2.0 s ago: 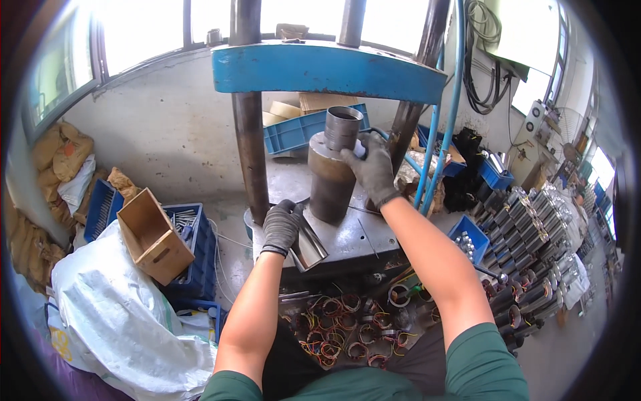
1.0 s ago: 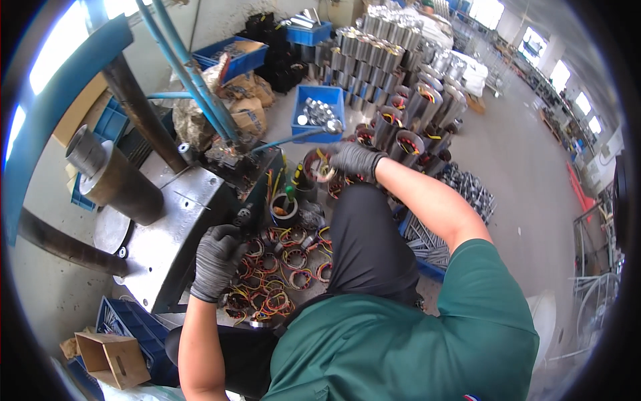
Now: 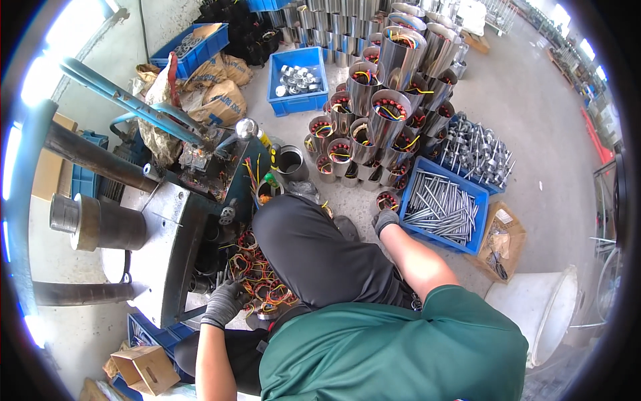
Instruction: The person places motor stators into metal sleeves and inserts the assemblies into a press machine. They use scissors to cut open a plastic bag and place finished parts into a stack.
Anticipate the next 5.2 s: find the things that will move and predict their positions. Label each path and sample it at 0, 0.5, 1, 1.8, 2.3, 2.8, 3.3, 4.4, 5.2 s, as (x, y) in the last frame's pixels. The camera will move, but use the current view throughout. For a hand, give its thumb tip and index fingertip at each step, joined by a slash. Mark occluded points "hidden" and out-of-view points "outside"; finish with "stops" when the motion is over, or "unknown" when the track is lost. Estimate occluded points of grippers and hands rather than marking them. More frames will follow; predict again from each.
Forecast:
shiny metal sleeve with stator inside: (387, 205) (372, 201) hidden hidden hidden hidden hidden hidden hidden
motor stator with red windings and colored wires: hidden hidden hidden hidden hidden (295, 240) (258, 251) (160, 264) (187, 246)
left hand: (248, 298)/(243, 291) (246, 296)/(239, 289) (243, 280)/(235, 272) (244, 289)/(238, 281) (253, 278)/(246, 267) (240, 279)/(231, 270) (213, 267)/(206, 258) (171, 290)/(145, 256) (186, 257)/(181, 250)
right hand: (380, 209)/(379, 211) (378, 201)/(372, 203) (275, 201)/(271, 190) (308, 220)/(319, 215) (331, 197)/(331, 196) (299, 242)/(303, 240) (264, 258)/(261, 250) (169, 250)/(166, 236) (174, 238)/(179, 241)

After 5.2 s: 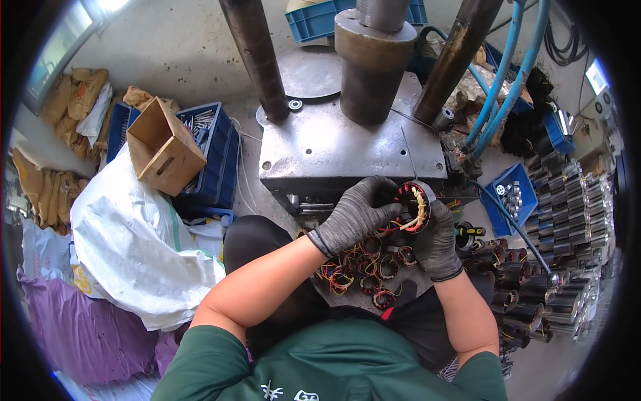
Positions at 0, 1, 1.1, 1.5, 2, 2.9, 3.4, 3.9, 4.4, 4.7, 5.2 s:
motor stator with red windings and colored wires: (414, 207) (433, 204) (442, 202) (446, 196) (417, 204) (410, 207) (417, 206) (412, 207) (411, 208) (418, 203) (413, 209)
left hand: (399, 208)/(394, 191) (381, 184)/(386, 178) (383, 195)/(386, 181) (408, 230)/(412, 209) (412, 238)/(402, 178) (402, 213)/(413, 199) (409, 224)/(402, 169) (403, 211)/(400, 182) (406, 212)/(398, 173) (409, 244)/(398, 175) (412, 248)/(402, 173)
right hand: (435, 201)/(408, 189) (464, 193)/(433, 182) (478, 192)/(439, 180) (475, 207)/(447, 176) (417, 245)/(440, 172) (429, 203)/(412, 185) (422, 224)/(424, 181) (408, 227)/(417, 187) (419, 218)/(419, 183) (435, 208)/(432, 179) (417, 236)/(433, 183)

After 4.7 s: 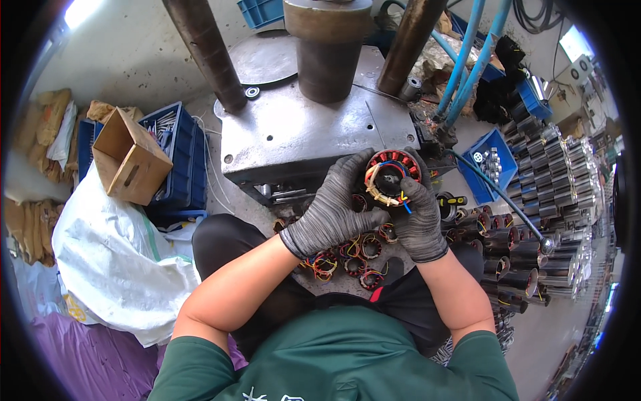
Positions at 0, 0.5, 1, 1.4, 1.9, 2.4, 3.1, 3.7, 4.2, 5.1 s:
motor stator with red windings and colored wires: (392, 177) (386, 184) (379, 182) (385, 187) (395, 201) (384, 205) (370, 208) (370, 205) (371, 201) (363, 176)
left hand: (387, 221)/(366, 150) (390, 225)/(371, 148) (383, 215)/(365, 144) (376, 214)/(381, 160) (382, 216)/(401, 170) (379, 234)/(390, 169) (362, 236)/(383, 199) (368, 235)/(376, 191) (372, 230)/(376, 174) (370, 210)/(359, 154)
right hand: (410, 181)/(404, 151) (393, 213)/(405, 154) (378, 247)/(411, 153) (396, 200)/(401, 158) (393, 184)/(388, 170) (386, 197)/(376, 176) (374, 206)/(374, 186) (382, 215)/(374, 178) (368, 201)/(375, 171) (365, 191)/(372, 154)

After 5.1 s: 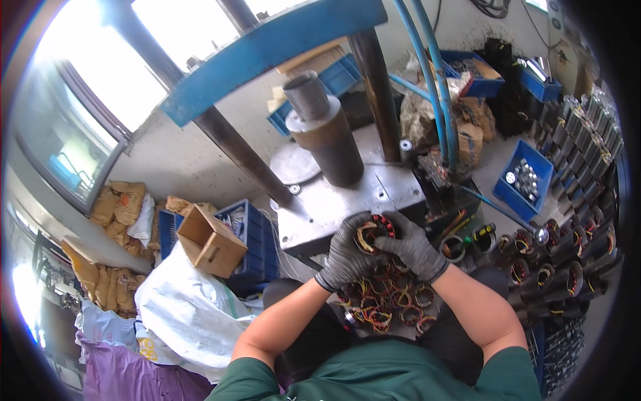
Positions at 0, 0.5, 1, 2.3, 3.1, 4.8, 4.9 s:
motor stator with red windings and colored wires: (376, 234) (381, 184) (281, 73) (298, 80) (288, 78) hidden hidden
left hand: (386, 258)/(369, 219) (390, 212)/(380, 160) (268, 57)/(284, 57) (296, 70)/(292, 71) (312, 80)/(284, 75) (326, 355)/(321, 352) (328, 359)/(324, 356)
right hand: (375, 245)/(383, 216) (405, 204)/(411, 180) (390, 206)/(387, 194) (384, 225)/(384, 208) (383, 236)/(382, 218) (423, 257)/(417, 239) (428, 254)/(422, 235)

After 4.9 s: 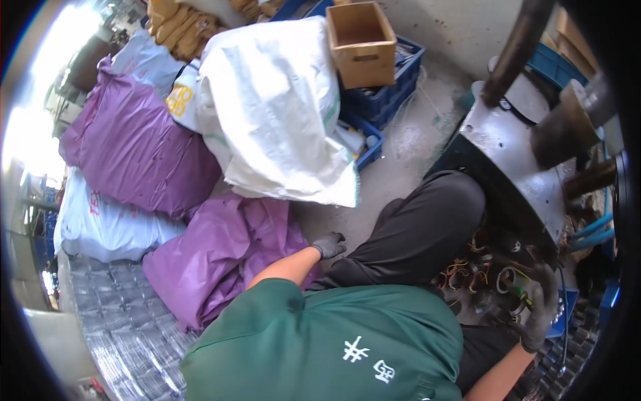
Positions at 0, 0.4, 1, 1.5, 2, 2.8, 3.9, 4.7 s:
empty purple plastic bag: (224, 255) (232, 253) (221, 251) (234, 256) (249, 248) (189, 248) hidden (525, 116)
left hand: (346, 241)/(343, 233) (284, 229)/(275, 228) (246, 221)/(232, 208) (208, 281)/(200, 286) (327, 264)/(307, 244) (212, 249)/(214, 244) (520, 152)/(528, 109) (489, 201)/(487, 159)
right hand: (536, 288)/(542, 269) (528, 300)/(530, 289) (519, 303)/(518, 292) (525, 283)/(524, 276) (538, 288)/(539, 284) (517, 280)/(517, 272) (540, 231)/(601, 236) (508, 178)/(507, 159)

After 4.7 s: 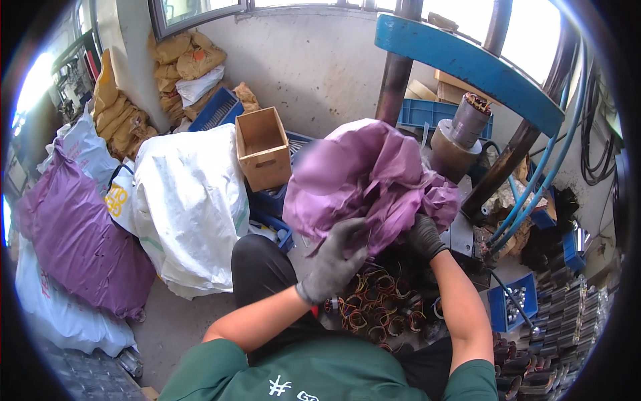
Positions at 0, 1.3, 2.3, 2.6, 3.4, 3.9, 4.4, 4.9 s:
empty purple plastic bag: (366, 185) (390, 217) (417, 204) (406, 193) (401, 207) (395, 199) (254, 192) (239, 254)
left hand: (382, 252)/(372, 221) (400, 224)/(412, 217) (413, 216)/(413, 193) (412, 204)/(408, 191) (369, 234)/(378, 192) (360, 197)/(356, 178) (271, 231)/(248, 209) (244, 267)/(234, 249)
right hand: (410, 229)/(407, 214) (406, 259)/(411, 221) (455, 204)/(448, 198) (414, 236)/(422, 191) (405, 234)/(432, 190) (398, 222)/(418, 196) (281, 195)/(291, 182) (252, 265)/(248, 273)

